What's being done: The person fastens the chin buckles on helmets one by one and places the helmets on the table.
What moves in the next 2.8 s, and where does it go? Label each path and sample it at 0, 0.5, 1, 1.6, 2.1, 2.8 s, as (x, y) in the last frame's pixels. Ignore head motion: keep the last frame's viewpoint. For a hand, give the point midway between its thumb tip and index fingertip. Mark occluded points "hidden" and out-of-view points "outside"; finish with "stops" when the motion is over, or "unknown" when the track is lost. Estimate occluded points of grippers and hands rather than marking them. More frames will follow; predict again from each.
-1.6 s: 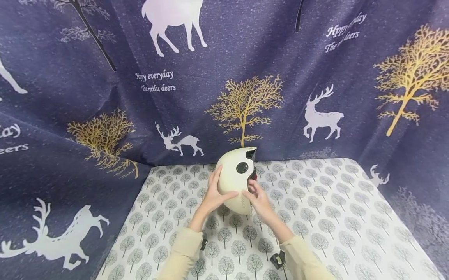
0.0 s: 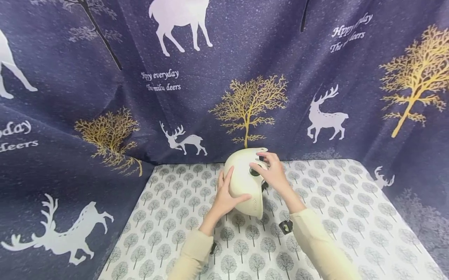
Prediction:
cream helmet: (245, 181) (245, 182) (252, 184) (253, 184) (243, 185) (240, 187)
left hand: (240, 181) (239, 181) (234, 181) (234, 184) (222, 187) (217, 183)
right hand: (254, 159) (252, 163) (261, 164) (265, 166) (253, 168) (253, 169)

